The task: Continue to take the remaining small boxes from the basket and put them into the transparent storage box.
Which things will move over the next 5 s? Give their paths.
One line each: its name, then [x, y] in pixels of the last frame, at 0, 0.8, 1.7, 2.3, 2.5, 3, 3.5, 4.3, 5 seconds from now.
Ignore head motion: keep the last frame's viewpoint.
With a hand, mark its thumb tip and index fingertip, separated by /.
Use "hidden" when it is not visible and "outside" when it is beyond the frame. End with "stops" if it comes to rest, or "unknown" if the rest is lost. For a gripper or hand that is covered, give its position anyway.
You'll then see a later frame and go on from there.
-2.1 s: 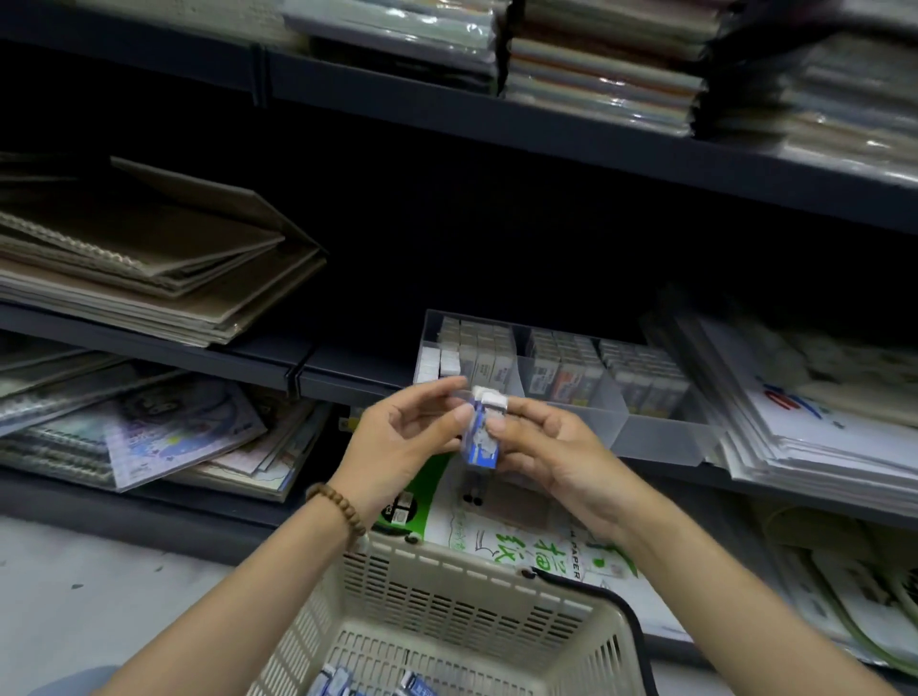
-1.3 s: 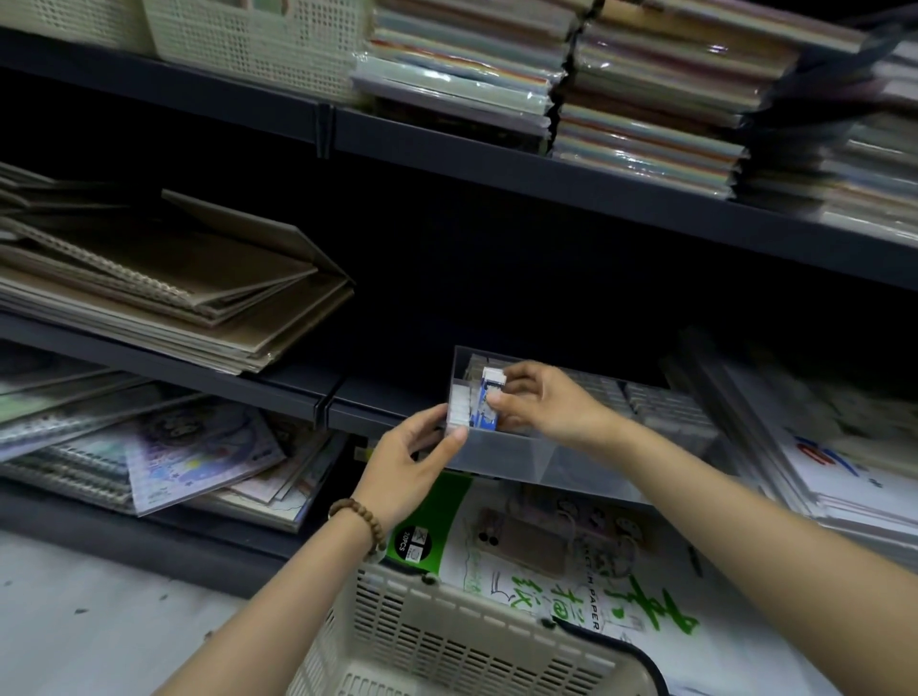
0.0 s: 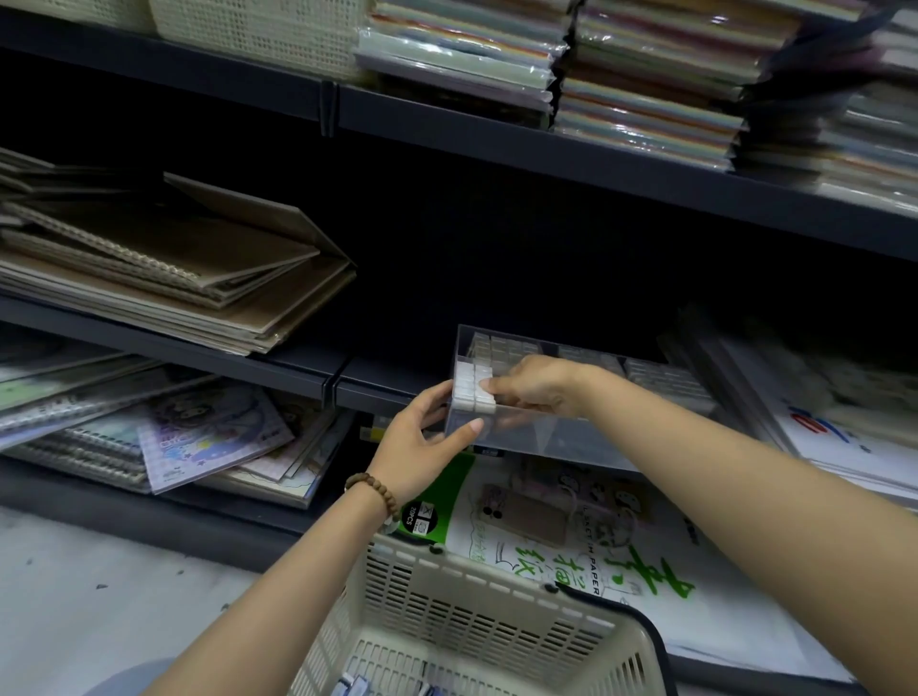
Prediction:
small blue eraser box: hidden outside outside [460, 652] [502, 577] [506, 550] [486, 490] [518, 492] [513, 410]
small blue eraser box: hidden outside outside [526, 631] [572, 532] [540, 505] [591, 475] [531, 495] [517, 416]
small blue eraser box: hidden outside outside [511, 684] [539, 579] [518, 536] [486, 492] [523, 492] [514, 412]
left hand: [480, 420]/[460, 374] outside/[401, 689] outside [461, 660]/[466, 656] [509, 568]/[515, 580] [549, 543]/[542, 538] [504, 466]/[505, 492] [559, 509]/[554, 497] [534, 433]/[517, 405]
right hand: [475, 382]/[492, 383] outside outside [511, 653]/[508, 659] [553, 552]/[536, 559] [537, 514]/[512, 528] [580, 473]/[559, 473] [558, 490]/[555, 485] [543, 424]/[526, 403]

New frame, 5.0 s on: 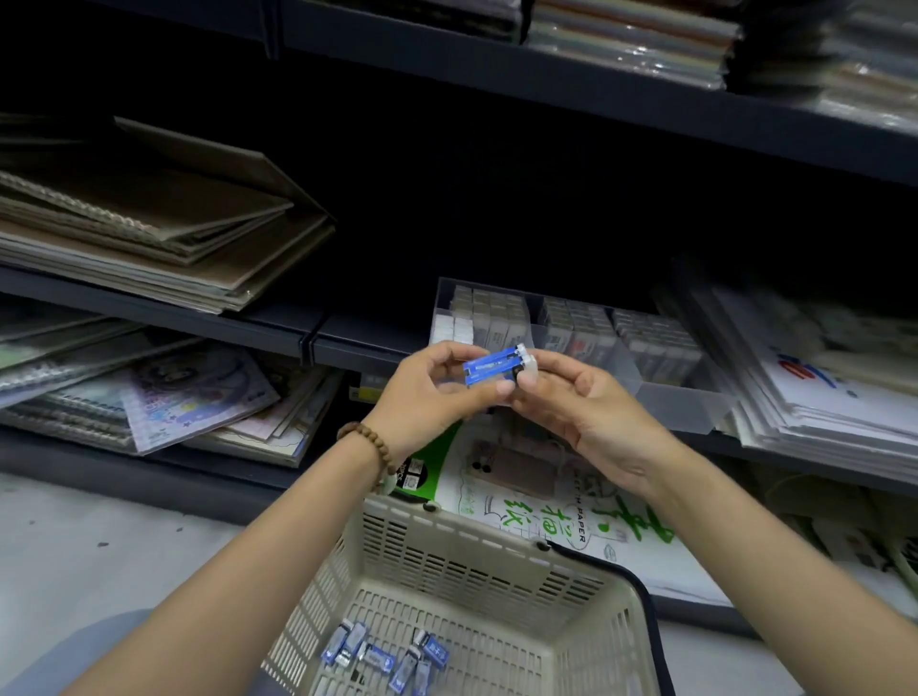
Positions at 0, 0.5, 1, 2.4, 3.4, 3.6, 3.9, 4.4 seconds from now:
small blue eraser box: [495, 364] [502, 327] [488, 340] [480, 337] stops
small blue eraser box: [499, 370] [501, 330] [488, 342] [480, 343] stops
small blue eraser box: [496, 367] [502, 329] [488, 341] [480, 340] stops
small blue eraser box: outside outside outside outside [414, 675] [397, 638] [395, 645] [392, 654]
left hand: [510, 384]/[494, 357] [433, 317]/[429, 303] [444, 328]/[437, 315] [390, 655]/[380, 636] [412, 664]/[410, 683] [401, 646]/[399, 652] [410, 672]/[399, 651] [410, 680]/[391, 679]
right hand: [519, 375]/[504, 355] [503, 322]/[518, 297] [480, 346]/[503, 331] [483, 672]/[489, 673] [428, 669]/[423, 665] [445, 642]/[443, 638] [434, 656]/[442, 631] [428, 677]/[442, 663]

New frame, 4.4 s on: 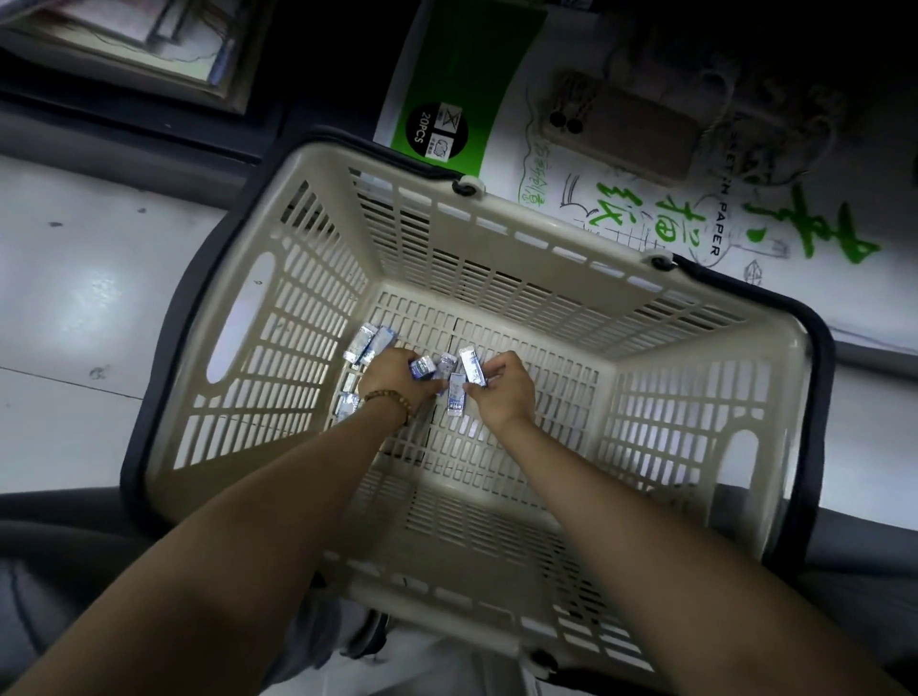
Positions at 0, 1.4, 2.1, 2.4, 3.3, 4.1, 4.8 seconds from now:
small blue eraser box: [422, 367] [430, 267] hidden hidden hidden hidden outside
small blue eraser box: [472, 366] [500, 272] outside hidden outside hidden hidden
small blue eraser box: [445, 369] [468, 271] hidden hidden outside hidden hidden
left hand: [445, 385]/[424, 383] [469, 275]/[451, 292] unknown
right hand: [465, 384]/[482, 373] [500, 278]/[492, 273] unknown

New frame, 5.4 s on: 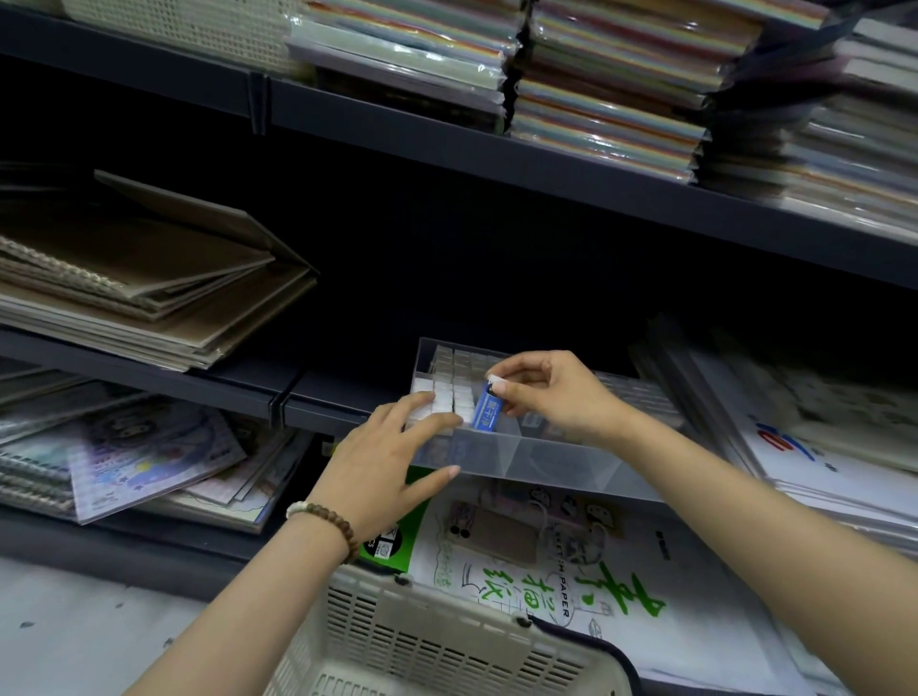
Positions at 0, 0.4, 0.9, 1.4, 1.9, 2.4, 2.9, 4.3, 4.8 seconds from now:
small blue eraser box: [489, 406] [473, 414] [464, 418] [456, 421] hidden hidden hidden hidden hidden
small blue eraser box: outside outside outside outside outside outside outside [533, 552] [534, 536]
small blue eraser box: outside outside outside outside outside outside outside [428, 473] [435, 472]
small blue eraser box: outside outside outside outside outside outside outside [506, 521] [496, 496]
left hand: [460, 464]/[463, 410] [455, 456]/[447, 388] [451, 462]/[418, 384] [377, 682]/[362, 616] outside outside outside [433, 470]/[429, 480] [475, 474]/[482, 479]
right hand: [490, 386]/[484, 379] [470, 401]/[462, 404] [454, 420]/[472, 407] [471, 662]/[468, 654] outside outside outside [542, 517]/[528, 511] [550, 508]/[525, 493]

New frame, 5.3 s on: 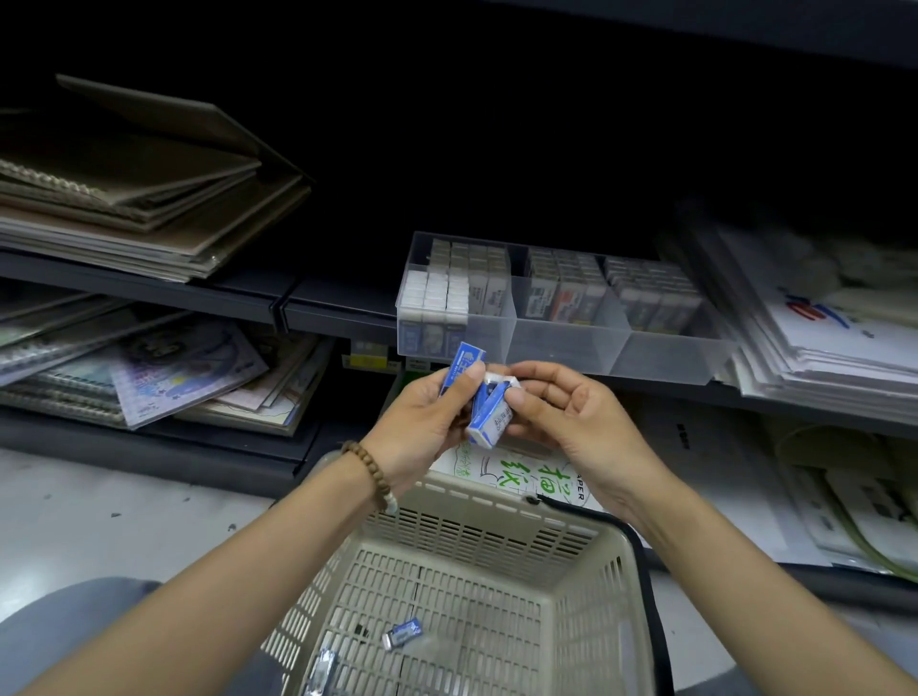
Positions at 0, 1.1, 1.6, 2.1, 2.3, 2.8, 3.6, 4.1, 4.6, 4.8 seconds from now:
small blue eraser box: [492, 416] [495, 401] [483, 387] [481, 370] [474, 305] [485, 280] [477, 292] stops
small blue eraser box: [460, 369] [447, 363] [478, 380] [479, 365] [475, 303] [489, 280] [480, 289] stops
small blue eraser box: [491, 397] [497, 385] [481, 383] [480, 368] [476, 304] [489, 280] [479, 290] stops
left hand: [484, 367]/[515, 375] [455, 371]/[451, 364] [489, 406]/[508, 383] [492, 405]/[489, 365] [497, 341]/[468, 312] [392, 285]/[390, 269] [413, 293]/[409, 277] [390, 427]/[396, 403] [355, 625]/[335, 608] [348, 633]/[333, 622]
right hand: [509, 394]/[500, 373] [517, 380]/[495, 363] [498, 395]/[500, 376] [498, 374]/[493, 337] [491, 313]/[486, 277] [478, 280]/[491, 247] [464, 291]/[489, 293] [492, 346]/[475, 341] [402, 659]/[401, 639] [394, 663]/[385, 631]

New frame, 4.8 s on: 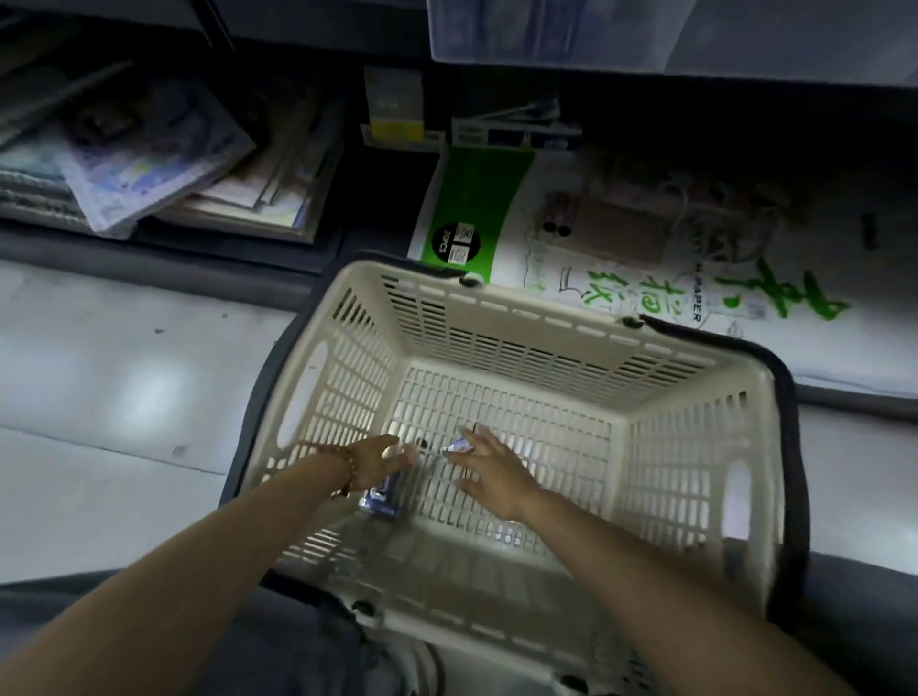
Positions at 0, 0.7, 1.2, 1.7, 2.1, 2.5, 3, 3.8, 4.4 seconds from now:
small blue eraser box: [459, 445] [494, 459] [355, 405] [223, 324] [246, 294] [409, 182] [548, 50] [742, 158] [717, 165]
small blue eraser box: [382, 488] [402, 445] [305, 384] [101, 331] [104, 291] [249, 134] outside hidden [699, 131]
small blue eraser box: [379, 508] [379, 508] [379, 508] [366, 506] [381, 509] [531, 356] [766, 54] [700, 172] [706, 183]
left hand: [407, 452]/[392, 438] [406, 454]/[396, 443] [366, 365]/[353, 381] [257, 294]/[234, 312] [281, 267]/[247, 282] [428, 135]/[433, 178] [595, 36]/[598, 47] [761, 134]/[742, 169] [675, 107]/[617, 153]
right hand: [456, 477]/[446, 447] [494, 467]/[495, 455] [376, 401]/[363, 396] [362, 510]/[369, 514] [363, 500]/[373, 494] [513, 327]/[511, 321] [868, 1]/outside [727, 107]/[742, 95] [731, 109]/[683, 113]

